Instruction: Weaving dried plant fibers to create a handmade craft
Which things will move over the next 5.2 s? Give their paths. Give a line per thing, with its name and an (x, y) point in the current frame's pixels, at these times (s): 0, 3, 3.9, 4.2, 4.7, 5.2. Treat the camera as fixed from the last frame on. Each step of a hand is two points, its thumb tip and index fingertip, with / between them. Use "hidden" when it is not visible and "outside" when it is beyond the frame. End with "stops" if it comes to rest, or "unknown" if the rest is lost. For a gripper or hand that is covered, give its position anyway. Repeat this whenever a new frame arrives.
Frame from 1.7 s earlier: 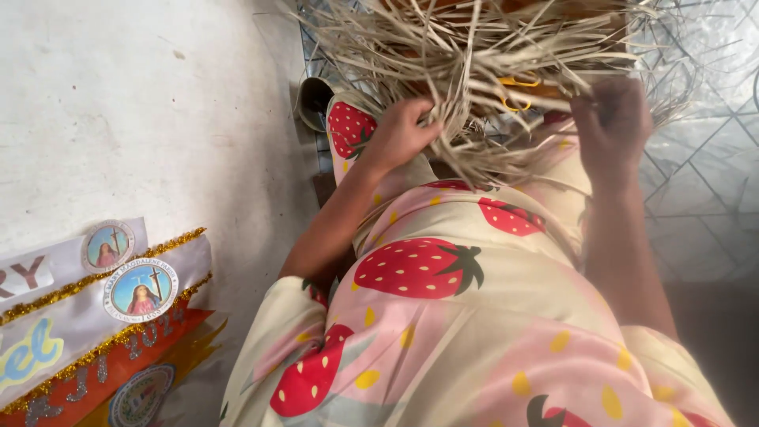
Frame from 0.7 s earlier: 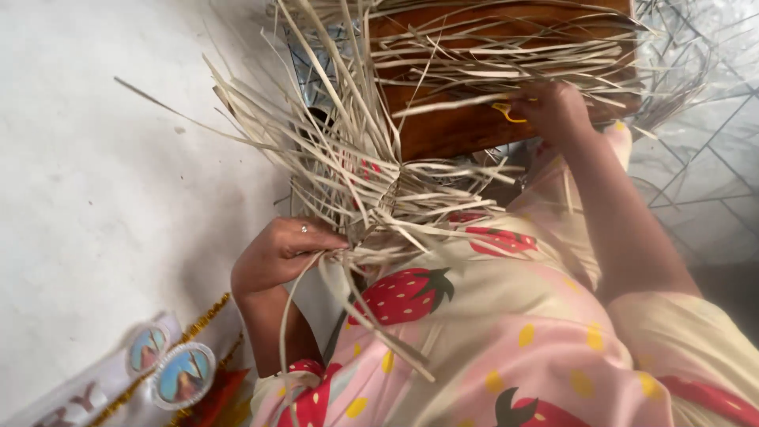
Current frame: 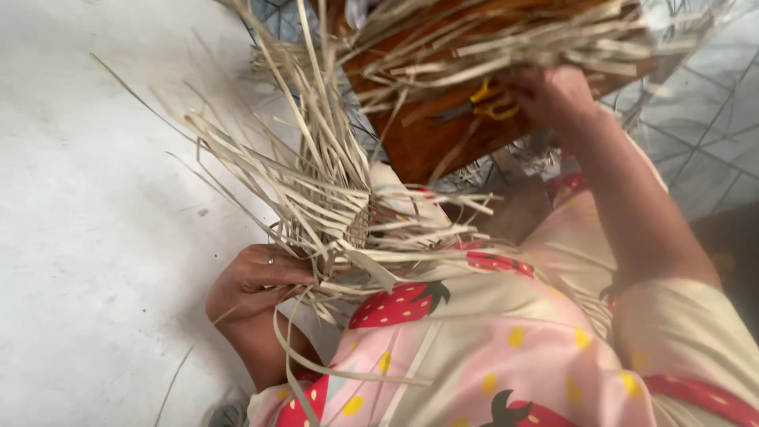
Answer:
partly woven dried fiber basket: (342, 219) (449, 163) (426, 186) (434, 190) (430, 202) (421, 185)
single dried fiber strip: (522, 59) hidden (357, 204) (423, 164) (395, 201) (359, 141)
left hand: (301, 289)/(318, 278) (436, 166)/(434, 154) (391, 218)/(404, 205) (418, 184)/(438, 172) (400, 176)/(408, 180) (352, 132)/(358, 120)

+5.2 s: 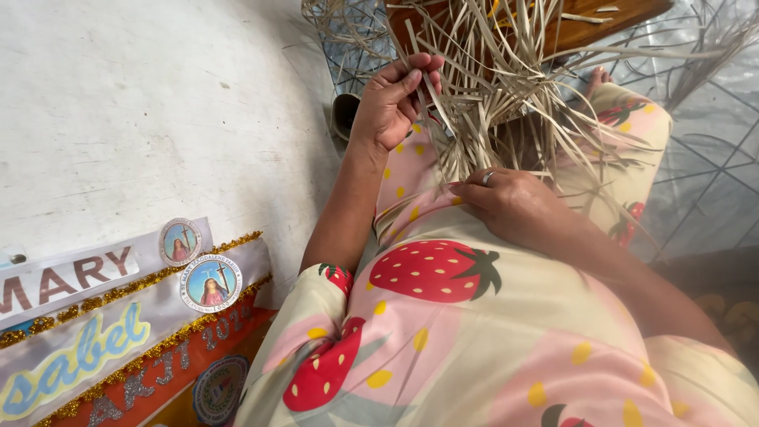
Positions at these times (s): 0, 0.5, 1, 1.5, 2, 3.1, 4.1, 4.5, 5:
partly woven dried fiber basket: (498, 119) (515, 116) (522, 111) (510, 111) (503, 113) (505, 112) (512, 111) (510, 116) (508, 116)
left hand: (420, 75)/(428, 62) (457, 111)/(476, 74) (482, 100)/(508, 89) (509, 91)/(500, 81) (496, 95)/(481, 93) (483, 90)/(490, 93) (489, 106)/(492, 102) (487, 110)/(493, 104) (484, 103)/(492, 98)
right hand: (460, 203)/(451, 191) (504, 164)/(496, 171) (530, 143)/(527, 142) (523, 102)/(537, 85) (513, 104)/(508, 96) (506, 117)/(506, 106) (519, 112)/(528, 107) (505, 102)/(506, 94) (491, 133)/(486, 125)

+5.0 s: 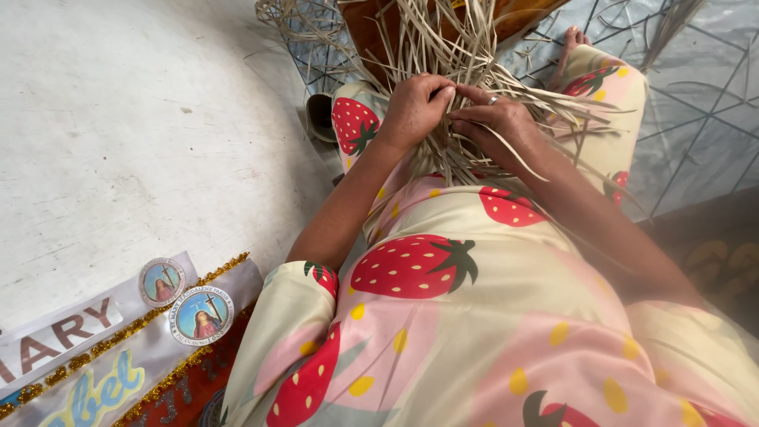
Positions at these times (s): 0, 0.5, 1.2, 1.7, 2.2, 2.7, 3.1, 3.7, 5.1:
left hand: (447, 91)/(455, 85) (464, 100)/(461, 95) (454, 95)/(454, 99) (454, 95)/(457, 92) (453, 93)/(455, 91) (457, 93)/(457, 93) (458, 98)/(463, 93) (461, 99)/(468, 91) (465, 91)/(466, 88)
right hand: (456, 124)/(450, 117) (470, 90)/(472, 83) (463, 126)/(457, 118) (474, 96)/(475, 89) (455, 118)/(452, 117) (459, 111)/(464, 113) (510, 100)/(527, 111) (478, 94)/(483, 96) (482, 107)/(478, 95)

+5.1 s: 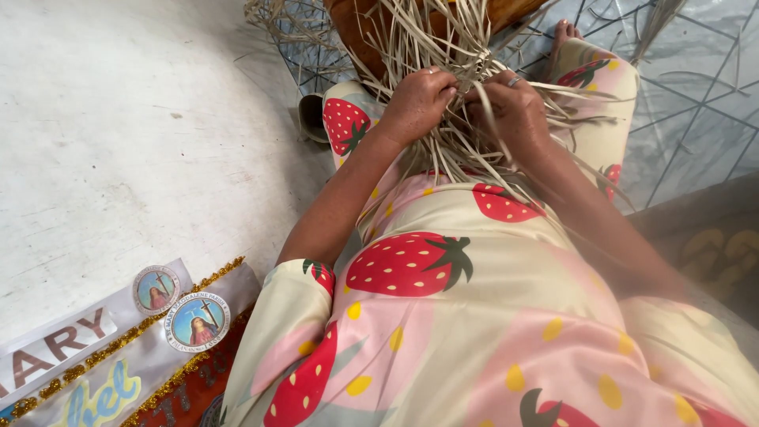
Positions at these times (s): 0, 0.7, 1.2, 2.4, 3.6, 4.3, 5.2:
right hand: (471, 106)/(466, 94) (455, 114)/(459, 121) (494, 83)/(493, 80) (463, 84)/(473, 83) (460, 100)/(464, 93) (462, 106)/(457, 104) (454, 116)/(446, 108)

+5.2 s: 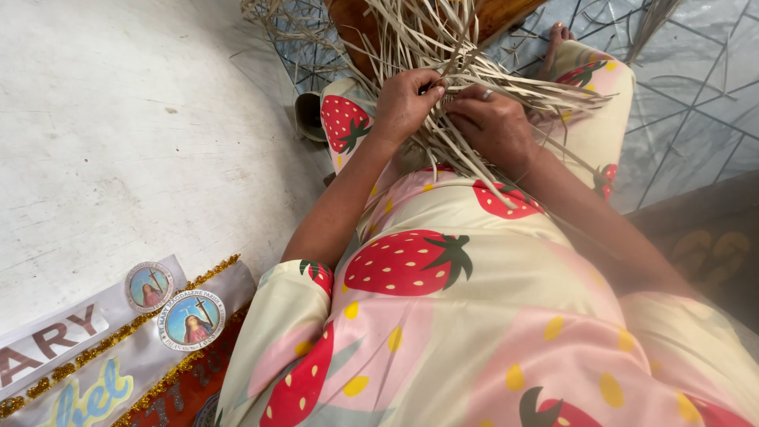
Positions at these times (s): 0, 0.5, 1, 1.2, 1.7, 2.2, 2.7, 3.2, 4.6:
partly woven dried fiber basket: (458, 93) (457, 96) (458, 96) (459, 95) (465, 98) (460, 89) (454, 92) (456, 91) (492, 91)
left hand: (443, 90)/(445, 87) (444, 95)/(447, 91) (447, 92)/(452, 89) (448, 93)/(447, 91) (442, 91)/(445, 89) (444, 83)/(443, 80) (446, 95)/(440, 91) (434, 85)/(432, 80) (475, 88)/(502, 56)
right hand: (454, 113)/(446, 105) (458, 100)/(463, 94) (452, 117)/(447, 118) (452, 121)/(443, 118) (505, 61)/(505, 47) (459, 97)/(463, 92) (449, 127)/(434, 110) (479, 52)/(470, 50) (487, 122)/(491, 114)

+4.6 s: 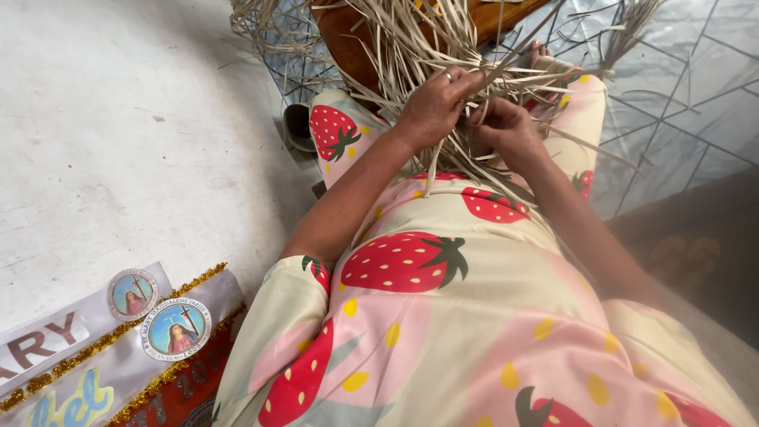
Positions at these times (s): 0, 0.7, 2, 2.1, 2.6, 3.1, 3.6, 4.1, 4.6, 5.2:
partly woven dried fiber basket: (474, 101) (470, 101) (468, 96) (465, 91) (462, 107) (458, 105) (457, 106) (454, 107) (456, 101) (441, 107)
left hand: (458, 98)/(482, 68) (457, 87)/(458, 84) (463, 113)/(455, 117) (463, 113)/(453, 119) (455, 106)/(461, 108) (450, 110)/(448, 113) (447, 107)/(441, 108) (440, 104)/(432, 110) (447, 104)/(438, 105) (425, 117)/(409, 112)
right hand: (470, 130)/(474, 122) (488, 110)/(486, 99) (395, 169)/(381, 169) (425, 144)/(414, 136) (471, 102)/(463, 96) (459, 109)/(463, 96) (462, 104)/(461, 101) (457, 122)/(461, 116) (452, 134)/(440, 120) (456, 110)/(451, 87)

